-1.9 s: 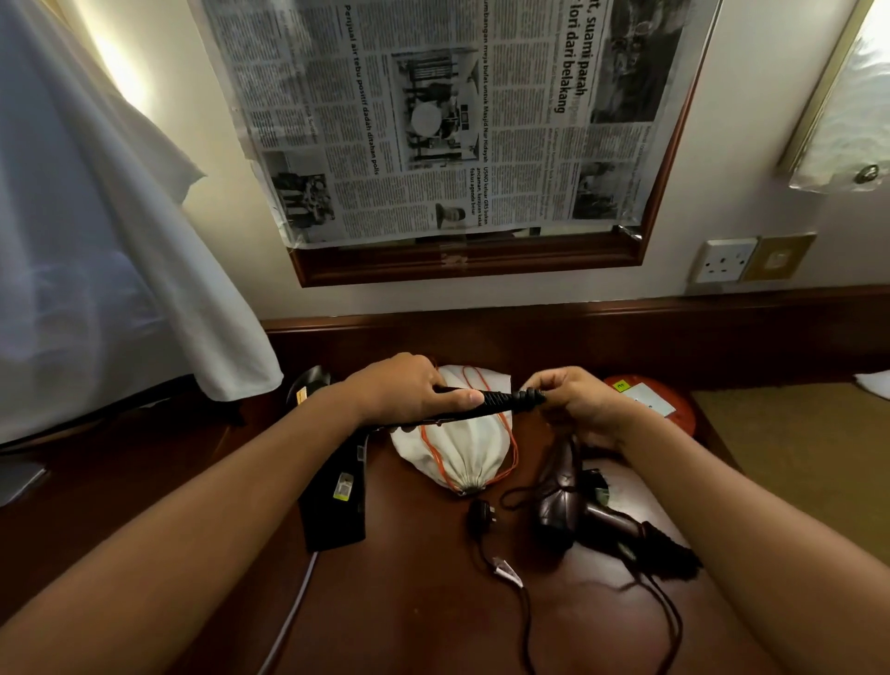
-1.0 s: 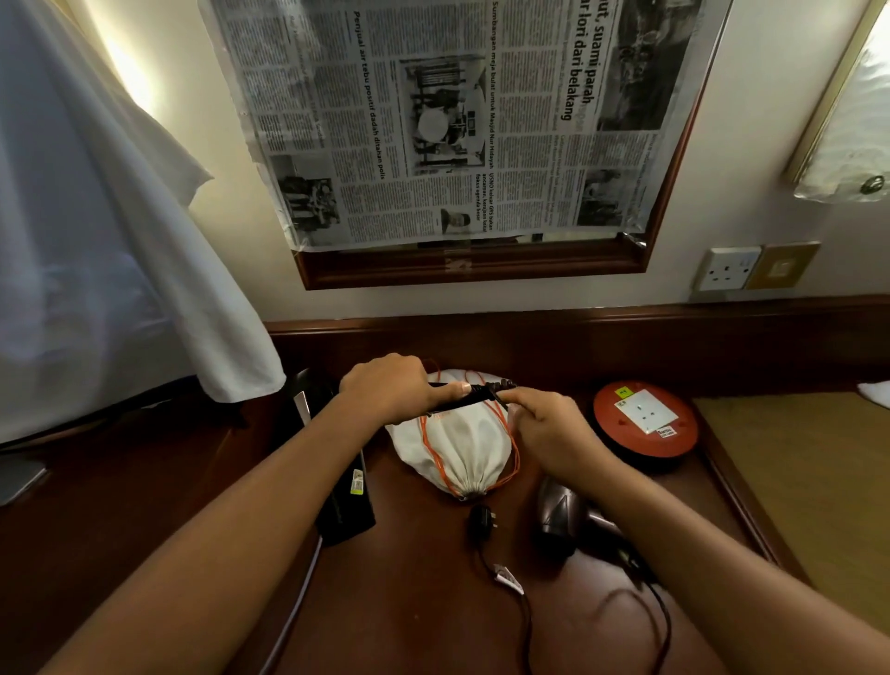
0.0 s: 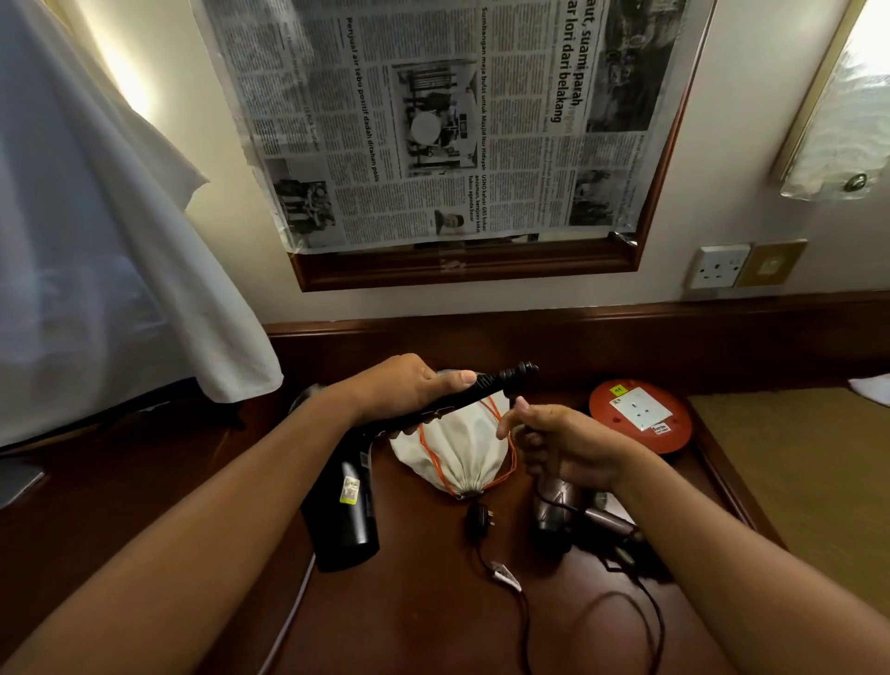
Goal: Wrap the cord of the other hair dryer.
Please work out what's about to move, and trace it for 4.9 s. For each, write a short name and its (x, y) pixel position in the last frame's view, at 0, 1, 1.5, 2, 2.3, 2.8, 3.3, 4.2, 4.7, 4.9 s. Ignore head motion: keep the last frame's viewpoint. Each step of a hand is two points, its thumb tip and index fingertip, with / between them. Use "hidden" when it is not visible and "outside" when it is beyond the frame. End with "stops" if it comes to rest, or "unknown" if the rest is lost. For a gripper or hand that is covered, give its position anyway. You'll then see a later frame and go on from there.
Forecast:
black hair dryer with cord: (345, 466) (329, 475) (345, 465) (338, 457) (336, 463) (336, 477) (359, 464) (353, 474) (339, 498) (349, 506)
left hand: (479, 371)/(437, 417) (466, 406)/(412, 420) (468, 376)/(416, 404) (464, 366)/(421, 398) (471, 384)/(432, 409) (470, 423)/(417, 429) (480, 395)/(425, 407) (483, 428)/(448, 423) (451, 462)/(429, 446) (449, 460)/(428, 444)
right hand: (511, 398)/(498, 437) (477, 397)/(485, 398) (485, 437)/(466, 466) (509, 422)/(502, 432) (511, 389)/(507, 404) (486, 383)/(487, 382) (494, 442)/(498, 456) (503, 414)/(506, 439) (493, 394)/(501, 384) (489, 400)/(492, 401)

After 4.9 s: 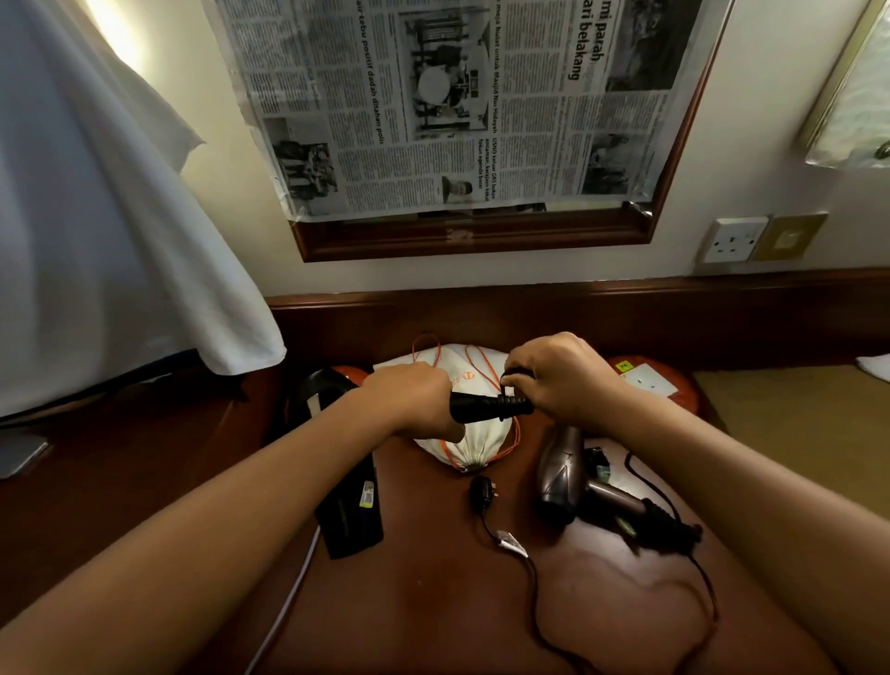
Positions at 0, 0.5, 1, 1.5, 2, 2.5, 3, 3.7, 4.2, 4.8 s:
black hair dryer with cord: (356, 477) (376, 491) (369, 472) (376, 464) (362, 474) (388, 484) (407, 482) (405, 476) (396, 481) (383, 455)
left hand: (457, 433)/(435, 416) (483, 451)/(459, 434) (463, 416)/(435, 411) (482, 405)/(455, 402) (475, 430)/(450, 420) (484, 434)/(458, 421) (497, 429)/(468, 420) (496, 418)/(466, 412) (509, 438)/(482, 430) (489, 428)/(463, 420)
right hand: (499, 373)/(502, 374) (504, 385)/(504, 380) (514, 435)/(495, 430) (508, 417)/(502, 435) (518, 383)/(523, 383) (516, 384)/(514, 381) (537, 442)/(528, 405) (535, 442)/(521, 438) (553, 432)/(543, 430) (498, 424)/(500, 387)

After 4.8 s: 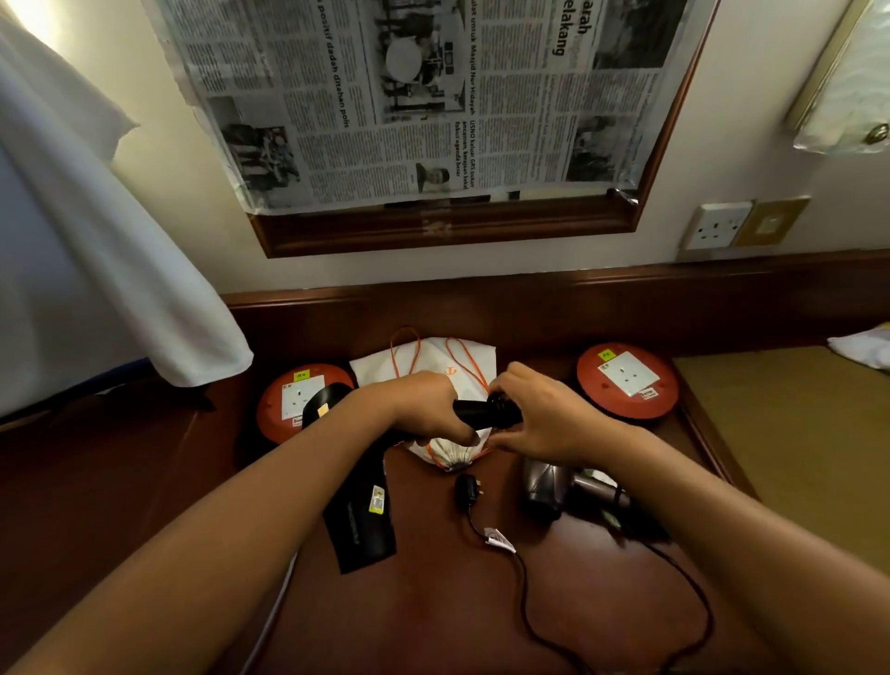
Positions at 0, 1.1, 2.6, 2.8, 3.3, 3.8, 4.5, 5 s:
black hair dryer with cord: (363, 476) (387, 399) (380, 400) stops
left hand: (475, 439)/(447, 432) (404, 409)/(350, 361) (381, 404)/(331, 360) (385, 404)/(336, 356) (387, 404)/(327, 355) (385, 405)/(324, 369) (378, 403)/(336, 363) (383, 412)/(337, 362)
right hand: (485, 438)/(485, 396) (501, 418)/(506, 393) (524, 407)/(525, 411) (511, 374)/(511, 380) (494, 372)/(503, 379) (488, 431)/(477, 442) (501, 418)/(502, 432) (501, 384)/(501, 389)

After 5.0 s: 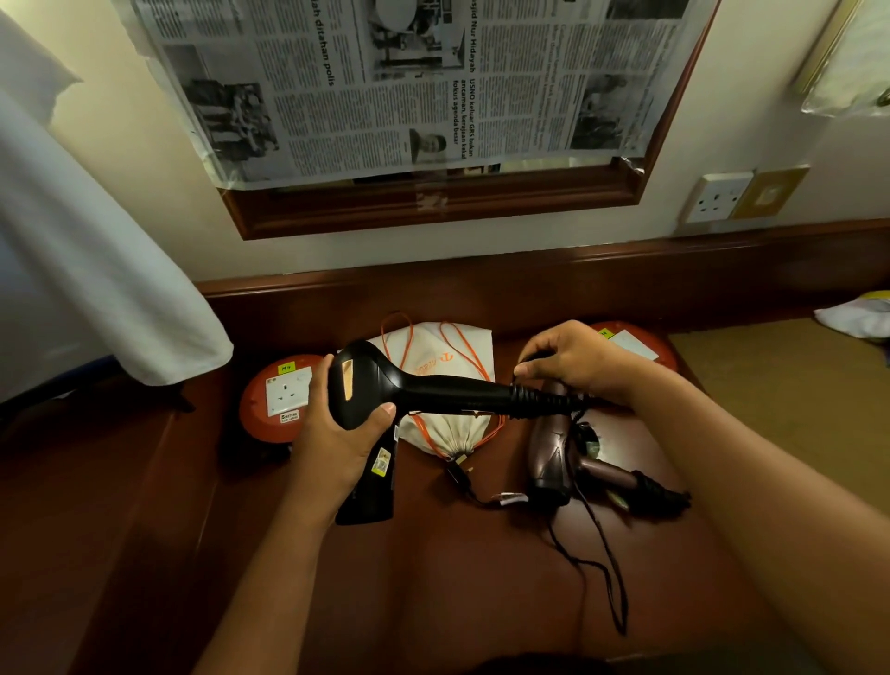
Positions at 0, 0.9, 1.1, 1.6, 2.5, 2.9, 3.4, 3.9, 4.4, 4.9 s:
black hair dryer with cord: (384, 391) (389, 389) (390, 387) (395, 383) (389, 387) (376, 390) (377, 397) (389, 403) (398, 404) (386, 396)
left hand: (389, 405)/(333, 352) (399, 400)/(328, 361) (402, 399)/(334, 365) (402, 397)/(351, 356) (398, 401)/(339, 347) (385, 405)/(315, 367) (384, 410)/(331, 379) (394, 414)/(357, 376) (408, 419)/(348, 372) (393, 409)/(336, 378)
right hand: (514, 369)/(514, 374) (504, 430)/(500, 423) (498, 425)/(493, 453) (516, 413)/(515, 436) (498, 374)/(498, 378) (501, 417)/(492, 382) (489, 434)/(487, 475) (526, 418)/(517, 421) (504, 391)/(503, 400) (485, 437)/(472, 462)

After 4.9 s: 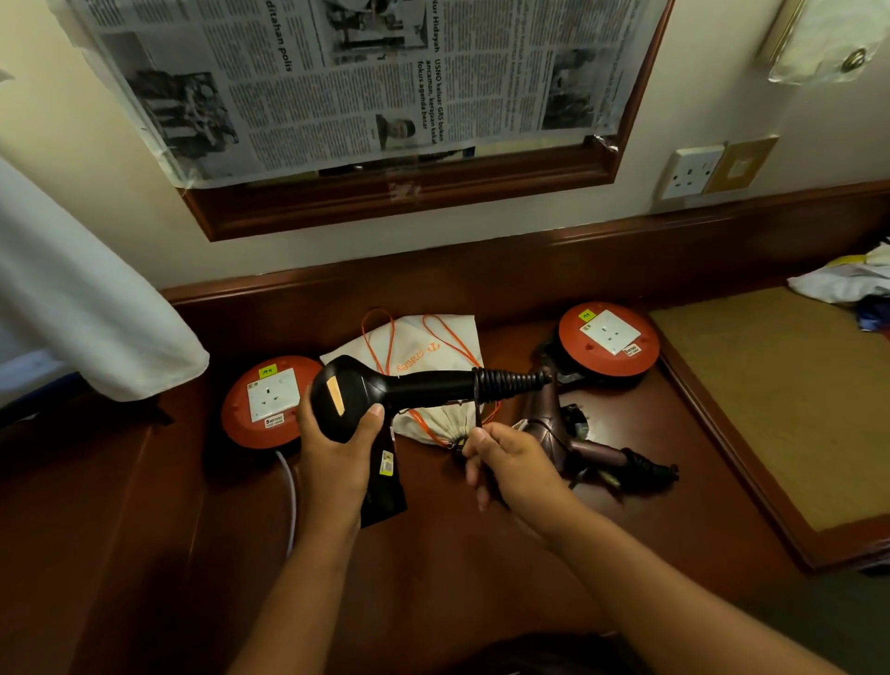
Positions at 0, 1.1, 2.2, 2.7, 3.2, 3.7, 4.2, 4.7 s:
black hair dryer with cord: (370, 394) (381, 393) (364, 387) (373, 387) (379, 380) (383, 372) (380, 360) (380, 371)
left hand: (378, 406)/(317, 379) (391, 406)/(347, 357) (375, 397)/(308, 362) (369, 392)/(329, 370) (378, 389)/(345, 348) (392, 387)/(333, 333) (394, 368)/(323, 337) (377, 376)/(341, 356)
right hand: (474, 427)/(462, 454) (494, 371)/(491, 374) (467, 411)/(466, 441) (471, 415)/(464, 453) (496, 349)/(500, 359) (486, 371)/(502, 377) (489, 397)/(483, 407) (479, 404)/(476, 430)

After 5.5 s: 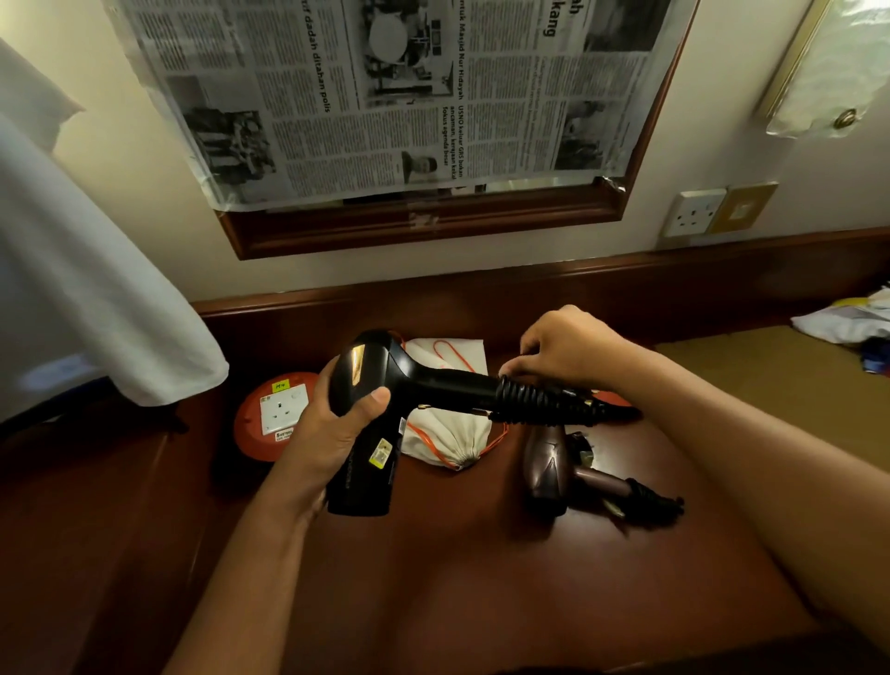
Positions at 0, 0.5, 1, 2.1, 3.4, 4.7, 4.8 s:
black hair dryer with cord: (395, 385) (406, 371) (393, 368) (400, 389) (415, 457) (453, 533) (451, 532)
left hand: (386, 389)/(358, 349) (411, 381)/(350, 328) (400, 380)/(339, 349) (389, 389)/(374, 349) (415, 463)/(373, 432) (446, 528)/(426, 506) (445, 534)/(420, 505)
right hand: (496, 368)/(532, 372) (506, 389)/(513, 393) (490, 389)/(481, 405) (512, 386)/(522, 397) (517, 487)/(495, 477) (504, 557)/(519, 518) (502, 557)/(516, 520)

